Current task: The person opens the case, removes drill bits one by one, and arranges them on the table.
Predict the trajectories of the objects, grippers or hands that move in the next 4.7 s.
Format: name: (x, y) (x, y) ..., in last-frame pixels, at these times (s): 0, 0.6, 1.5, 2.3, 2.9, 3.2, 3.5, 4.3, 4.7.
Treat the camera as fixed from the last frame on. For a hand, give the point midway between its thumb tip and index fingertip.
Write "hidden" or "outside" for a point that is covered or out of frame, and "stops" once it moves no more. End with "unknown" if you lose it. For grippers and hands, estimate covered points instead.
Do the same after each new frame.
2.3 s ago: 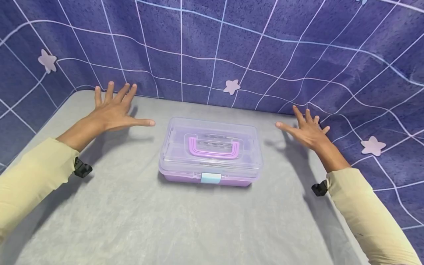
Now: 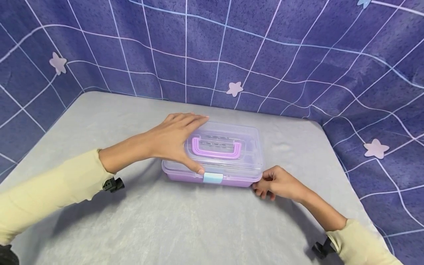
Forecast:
left hand: (202, 144) (201, 144) (201, 144) (200, 145) (194, 134) (181, 133) (175, 137) (167, 143) (168, 142)
right hand: (250, 190) (225, 191) (209, 182) (208, 185) (217, 189) (230, 190) (245, 181) (257, 152) (254, 150)

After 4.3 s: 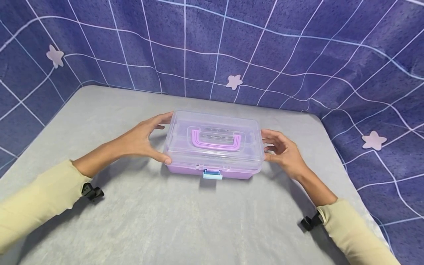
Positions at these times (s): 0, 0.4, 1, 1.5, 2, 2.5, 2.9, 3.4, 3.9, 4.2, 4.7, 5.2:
purple plastic case with clear lid: (213, 145) (214, 145) (215, 143) (215, 142) (214, 141) (214, 141) (215, 141) (215, 135) (215, 131) stops
left hand: (167, 137) (168, 136) (169, 125) (169, 122) (170, 122) (171, 121) (173, 113) (169, 94) (170, 87) (168, 89) (169, 95) (168, 98)
right hand: (256, 145) (253, 143) (255, 135) (254, 131) (255, 132) (255, 130) (258, 127) (258, 113) (258, 106) (257, 105) (257, 106) (258, 110)

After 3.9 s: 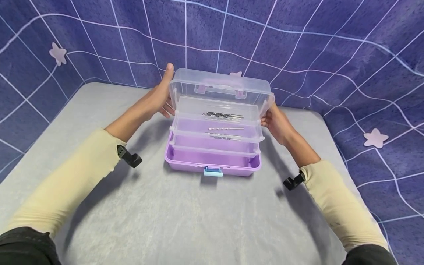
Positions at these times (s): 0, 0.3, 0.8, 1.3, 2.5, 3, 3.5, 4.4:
left hand: (171, 85) (169, 87) (170, 93) (169, 96) (170, 94) (169, 94) (170, 94) (173, 100)

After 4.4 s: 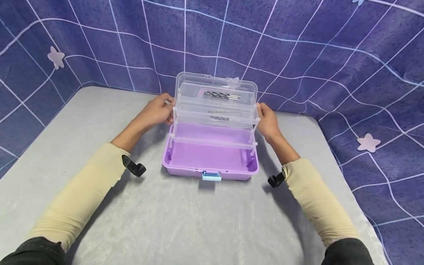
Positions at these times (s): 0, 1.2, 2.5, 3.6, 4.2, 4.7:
dark twist drill bit: hidden hidden (222, 91) (225, 90) (230, 88) (239, 88)
left hand: (171, 104) (170, 114) (182, 140) stops
right hand: (252, 109) (246, 118) (234, 91) (234, 95) (240, 93) (249, 92)

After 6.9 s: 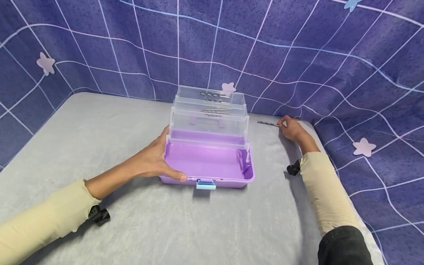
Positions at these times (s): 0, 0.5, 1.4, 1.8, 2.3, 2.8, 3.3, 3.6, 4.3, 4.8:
dark twist drill bit: (215, 95) (215, 95) (215, 95) (215, 95) (215, 95) (215, 95) (217, 95) (220, 96) (219, 96) (228, 94)
right hand: (276, 124) (276, 122) (257, 105) (243, 97) (228, 99) (225, 99) (225, 99) (228, 100) (229, 100) (239, 96)

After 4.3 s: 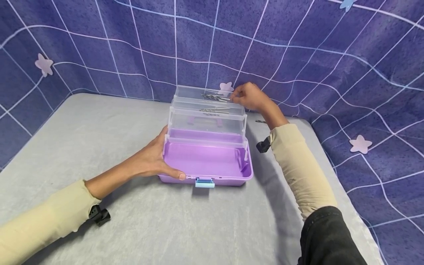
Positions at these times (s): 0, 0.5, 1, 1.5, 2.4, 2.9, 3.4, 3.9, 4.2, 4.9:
dark twist drill bit: (217, 96) (226, 93) (238, 95) (252, 98) (270, 117) (270, 129) stops
right hand: (227, 100) (237, 96) (251, 99) (263, 103) (281, 121) (277, 130) (278, 129) (283, 129) (277, 125) (257, 109)

